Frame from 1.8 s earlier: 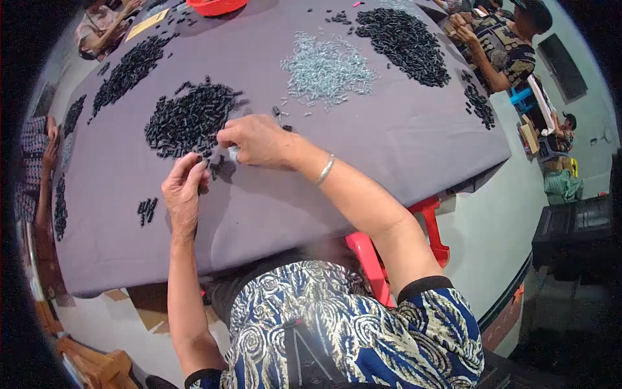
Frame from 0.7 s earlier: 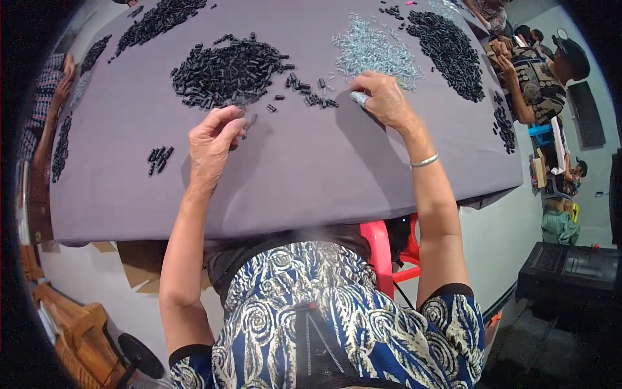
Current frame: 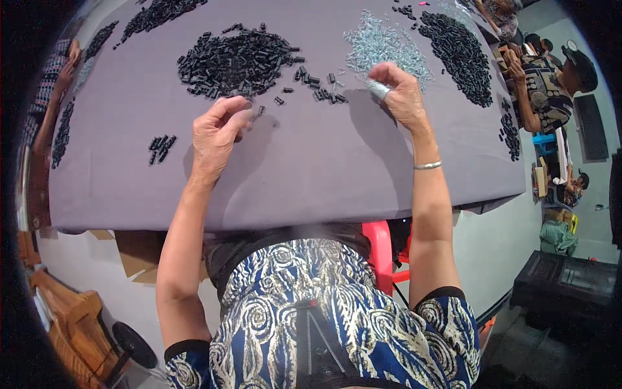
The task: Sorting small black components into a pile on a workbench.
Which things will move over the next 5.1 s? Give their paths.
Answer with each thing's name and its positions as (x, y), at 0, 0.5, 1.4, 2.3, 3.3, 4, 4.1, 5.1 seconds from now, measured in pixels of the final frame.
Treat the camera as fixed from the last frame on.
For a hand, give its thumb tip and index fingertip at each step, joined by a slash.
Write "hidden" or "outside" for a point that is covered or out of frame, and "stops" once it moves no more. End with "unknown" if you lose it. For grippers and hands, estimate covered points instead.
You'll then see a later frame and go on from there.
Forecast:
small black plastic tube: hidden (259, 106) (259, 102) (233, 90) (260, 104) (261, 108) (260, 104) (268, 108)
left hand: (248, 112)/(249, 103) (258, 110)/(260, 103) (259, 111)/(261, 101) (233, 96)/(233, 85) (259, 111)/(262, 102) (263, 113)/(267, 106) (261, 110)/(266, 103) (268, 120)/(270, 104)
right hand: (371, 82)/(372, 76) (287, 88)/(284, 87) (264, 97)/(263, 97) (284, 98)/(273, 91) (270, 94)/(268, 94) (265, 103)/(264, 97) (264, 100)/(263, 97) (274, 95)/(264, 120)

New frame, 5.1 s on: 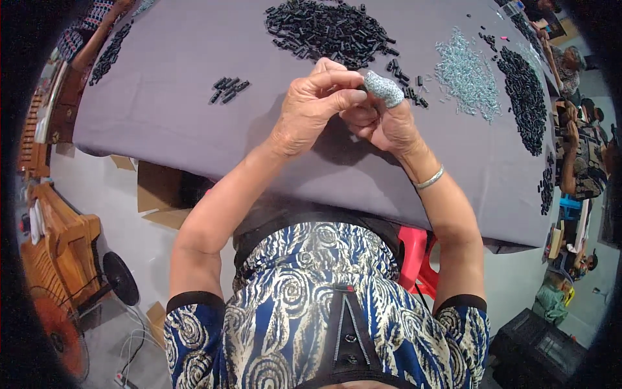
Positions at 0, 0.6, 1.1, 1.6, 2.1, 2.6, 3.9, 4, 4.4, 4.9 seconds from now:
small black plastic tube: (363, 87) (322, 56) hidden hidden hidden hidden hidden hidden hidden hidden
left hand: (359, 98)/(364, 84) (315, 63)/(318, 54) (228, 77)/(225, 67) (315, 79)/(317, 68) (330, 72)/(330, 68) (320, 77)/(325, 70) (334, 77)/(335, 68) (330, 80)/(335, 73) (332, 83)/(337, 74) (335, 86)/(338, 77)
right hand: (374, 77)/(352, 97) (401, 54)/(381, 82) (415, 54)/(403, 70) (426, 55)/(419, 77) (401, 55)/(396, 72) (381, 84)/(382, 78) (396, 82)/(387, 68) (388, 82)/(381, 71) (383, 87)/(374, 71) (382, 87)/(376, 71)

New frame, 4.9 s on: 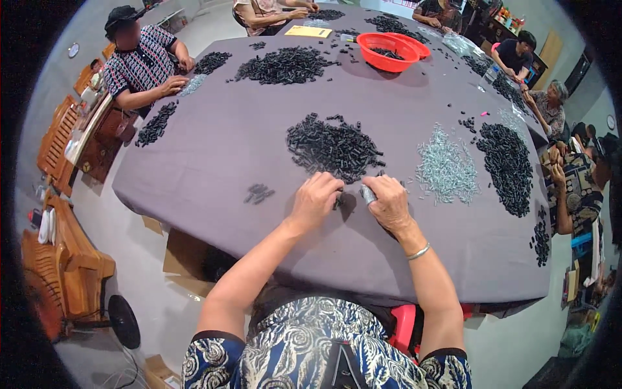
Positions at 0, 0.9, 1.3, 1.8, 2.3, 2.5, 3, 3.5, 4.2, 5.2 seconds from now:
left hand: (337, 194)/(339, 187) (329, 182)/(331, 174) (330, 187)/(333, 177) (328, 185)/(332, 172) (328, 183)/(330, 171) (326, 180)/(329, 170) (326, 181)/(328, 171) (336, 188)/(337, 176) (346, 195)/(348, 185) (331, 176)/(331, 167)
right hand: (373, 193)/(367, 181) (390, 174)/(388, 167) (391, 177)/(389, 171) (406, 185)/(409, 181) (377, 178)/(380, 173) (391, 174)/(390, 171) (367, 191)/(366, 186) (363, 190)/(364, 186) (366, 179)/(361, 182) (368, 188)/(368, 181)

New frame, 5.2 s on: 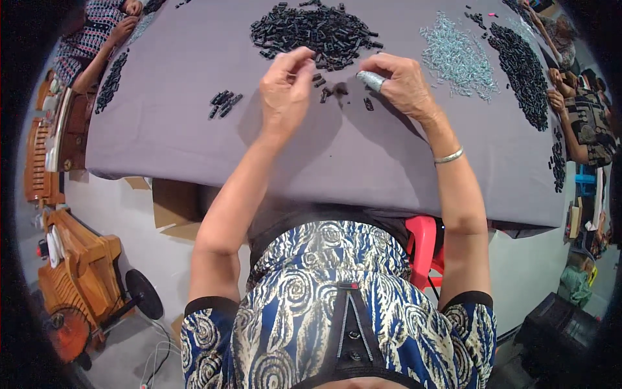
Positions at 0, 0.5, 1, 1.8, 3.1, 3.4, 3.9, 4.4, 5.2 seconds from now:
small black plastic tube: (368, 103) (368, 103) (362, 102) (347, 74) (350, 85) (331, 92) (320, 97) (317, 100) (316, 110)
left hand: (312, 64)/(312, 53) (302, 62)/(301, 51) (311, 66)/(311, 55) (332, 80)/(333, 66) (347, 95)/(349, 85) (330, 98)/(332, 90) (328, 106)/(331, 95) (328, 101)/(329, 93) (324, 114)/(322, 74)
right hand: (365, 74)/(363, 66) (378, 86)/(375, 80) (373, 102)/(370, 92) (353, 76)/(356, 69) (433, 85)/(434, 82) (363, 79)/(361, 79) (342, 77)/(339, 77) (345, 82)/(338, 81) (329, 95)/(327, 96)

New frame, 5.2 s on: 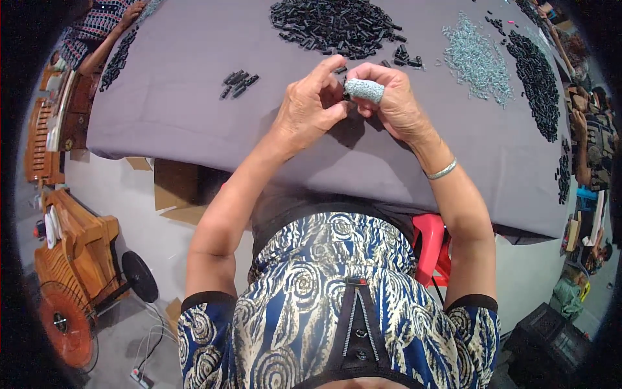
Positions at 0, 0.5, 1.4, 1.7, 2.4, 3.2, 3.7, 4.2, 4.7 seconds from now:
small black plastic tube: (345, 96) (345, 97) (344, 92) (341, 92) (310, 65) (344, 81) (347, 82) stops
left hand: (343, 103)/(344, 62) (340, 102)/(343, 57) (340, 98)/(343, 85) (339, 99)/(340, 87) (309, 69)/(308, 63) (342, 84)/(345, 76) (344, 88)/(346, 79) stops
right hand: (351, 83)/(348, 85) (351, 85)/(353, 88) (350, 91)/(352, 90) (349, 92)/(350, 92) (348, 65)/(344, 56) (355, 83)/(359, 79) (363, 81)/(356, 76) (360, 85)/(356, 78) (359, 86)/(355, 78)

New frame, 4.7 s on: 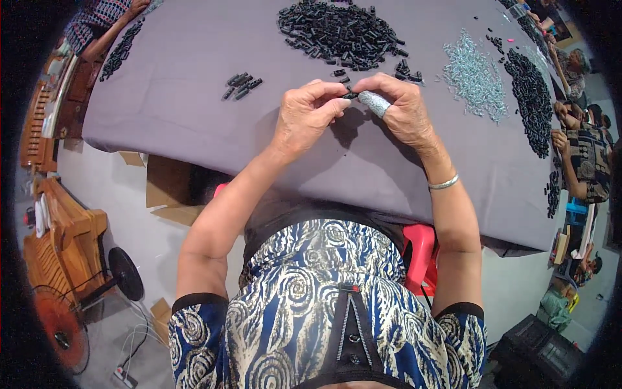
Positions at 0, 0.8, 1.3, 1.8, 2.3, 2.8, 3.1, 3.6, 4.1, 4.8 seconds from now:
small black plastic tube: (349, 95) (350, 101) (350, 95) (352, 96) (350, 94) (362, 89) (369, 101) (353, 99) (255, 62) (243, 31)
left hand: (345, 101)/(346, 94) (345, 105)/(347, 98) (346, 101)/(346, 95) (350, 103)/(353, 94) (345, 102)/(351, 91) (359, 103)/(360, 88) (369, 116)/(371, 100) (358, 109)/(363, 96) (257, 68)/(259, 60) (250, 80)/(248, 69)
right hand: (361, 97)/(357, 89) (362, 103)/(356, 97) (372, 87)/(360, 86) (366, 96)/(364, 97) (364, 96)/(355, 103) (384, 75)/(361, 108) (376, 94)/(371, 118) (363, 94)/(361, 112) (355, 94)/(367, 111) (418, 65)/(416, 66)

